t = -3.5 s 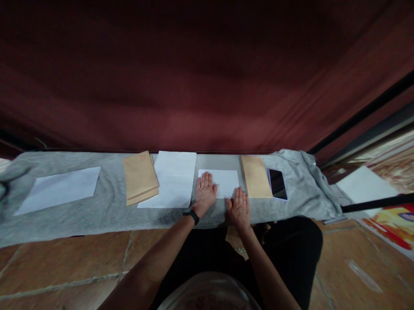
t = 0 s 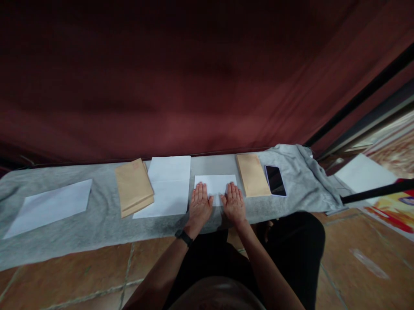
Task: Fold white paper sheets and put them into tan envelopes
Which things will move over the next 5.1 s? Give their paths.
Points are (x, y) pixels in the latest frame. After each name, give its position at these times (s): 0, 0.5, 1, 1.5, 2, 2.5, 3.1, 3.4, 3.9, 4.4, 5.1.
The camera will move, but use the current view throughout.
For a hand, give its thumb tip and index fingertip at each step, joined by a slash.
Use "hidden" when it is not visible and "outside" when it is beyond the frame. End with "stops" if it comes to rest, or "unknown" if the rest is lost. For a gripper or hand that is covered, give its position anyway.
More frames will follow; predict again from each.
left hand: (211, 198)/(205, 185) (219, 198)/(216, 185) (214, 189)/(210, 177) (211, 189)/(208, 178) (209, 189)/(209, 178) (210, 189)/(208, 178) (211, 189)/(208, 178) (211, 189)/(208, 178) (230, 196)/(229, 184) (227, 188)/(226, 177) (211, 198)/(206, 185)
right hand: (223, 197)/(229, 185) (225, 199)/(232, 186) (225, 198)/(232, 187) (225, 197)/(231, 185) (214, 187)/(216, 178) (222, 185)/(228, 175) (225, 196)/(233, 185) (226, 206)/(236, 193) (229, 210)/(237, 197) stops

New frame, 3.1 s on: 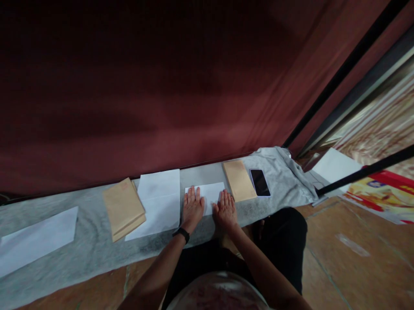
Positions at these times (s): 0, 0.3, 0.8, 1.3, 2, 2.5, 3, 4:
left hand: (202, 200)/(198, 189) (202, 200)/(198, 189) (220, 204)/(218, 193) (217, 196)/(215, 186) (202, 209)/(197, 197) (203, 223)/(206, 210) (204, 225)/(201, 209) (224, 195)/(225, 185)
right hand: (215, 205)/(222, 193) (217, 214)/(225, 200) (220, 217)/(226, 204) (221, 217)/(227, 203) (221, 217)/(227, 203) (206, 220)/(206, 207) (216, 220)/(220, 205) (221, 220)/(225, 206)

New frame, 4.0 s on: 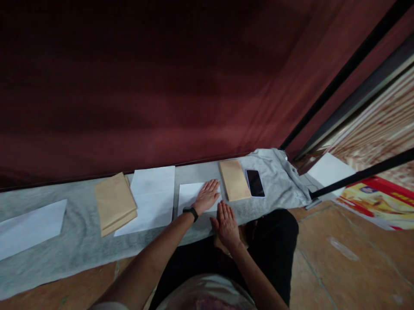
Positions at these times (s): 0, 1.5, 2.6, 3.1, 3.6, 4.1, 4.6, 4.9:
left hand: (219, 194)/(220, 184) (214, 227)/(221, 216) (215, 239)/(217, 220) (216, 240)/(217, 221) (201, 221)/(193, 204) (196, 222)/(194, 205) (196, 221)/(193, 206) (196, 217)/(193, 204)
right hand: (213, 219)/(219, 204) (202, 209)/(200, 201) (208, 197)/(211, 186) (210, 201)/(211, 189) (212, 205)/(215, 193) (196, 208)/(197, 196) (204, 204)/(207, 193) (206, 204)/(211, 192)

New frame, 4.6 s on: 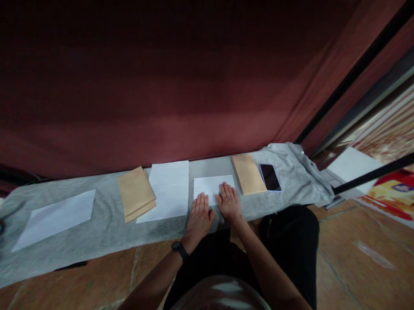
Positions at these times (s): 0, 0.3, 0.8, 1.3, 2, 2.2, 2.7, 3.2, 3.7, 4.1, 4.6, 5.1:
folded white paper sheet: (215, 190) (214, 190) (214, 189) (214, 190) (215, 190) (214, 190) (214, 190) (215, 189) (215, 191) (215, 190) (212, 181) (212, 193)
left hand: (210, 212)/(207, 198) (210, 209)/(208, 196) (216, 190)/(214, 180) (208, 187)/(202, 178) (212, 198)/(212, 187) (214, 193)/(215, 183) (220, 188)/(222, 178) (232, 193)/(238, 187) (217, 201)/(216, 190) (202, 195)/(196, 186) (200, 183)/(200, 184) (210, 213)/(217, 209)
right hand: (218, 196)/(221, 185) (220, 196)/(224, 185) (221, 196)/(224, 185) (221, 196)/(225, 185) (221, 196)/(225, 185) (221, 196)/(225, 185) (221, 205)/(221, 194) (224, 215)/(223, 203) (225, 218)/(224, 205) (226, 218)/(224, 205) (229, 215)/(227, 203) (234, 215)/(236, 198)

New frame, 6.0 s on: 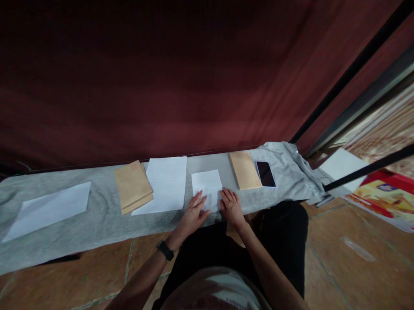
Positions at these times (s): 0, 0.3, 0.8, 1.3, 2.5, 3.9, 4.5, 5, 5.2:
folded white paper sheet: (208, 190) (208, 191) (209, 187) (210, 180) (212, 200) (211, 189) stops
left hand: (207, 210)/(207, 198) (195, 191)/(191, 186) (199, 182)/(196, 183) (202, 189)/(201, 189) (217, 197)/(220, 190) (199, 194)/(199, 182) (215, 195)/(212, 184) (211, 194)/(205, 182) (212, 195)/(206, 183)
right hand: (222, 201)/(219, 191) (222, 203)/(220, 191) (227, 190)/(229, 181) (229, 185)/(227, 178) (231, 208)/(221, 200) (222, 193)/(223, 183) (216, 199)/(214, 187) (219, 192)/(222, 181) (219, 193)/(222, 182)

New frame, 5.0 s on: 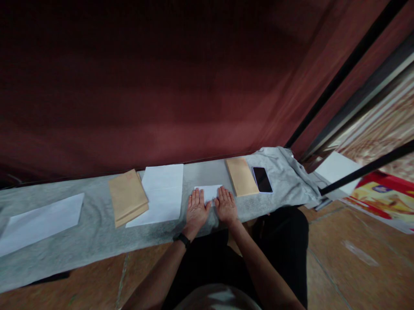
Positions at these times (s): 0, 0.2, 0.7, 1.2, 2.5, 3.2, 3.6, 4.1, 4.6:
folded white paper sheet: (208, 196) (208, 196) (208, 194) (208, 195) (208, 197) (211, 187) (211, 196) stops
left hand: (209, 203)/(202, 190) (210, 203)/(203, 191) (210, 203)/(203, 191) (209, 202)/(202, 190) (208, 209)/(213, 199) (205, 193)/(208, 193) (198, 201)/(193, 195) (200, 206)/(199, 197) (214, 204)/(213, 194)
right hand: (216, 200)/(219, 189) (217, 201)/(219, 190) (218, 203)/(221, 192) (217, 201)/(220, 191) (224, 200)/(221, 190) (226, 196)/(223, 193) (222, 198)/(222, 196) (217, 203)/(216, 193) (217, 205)/(217, 194)

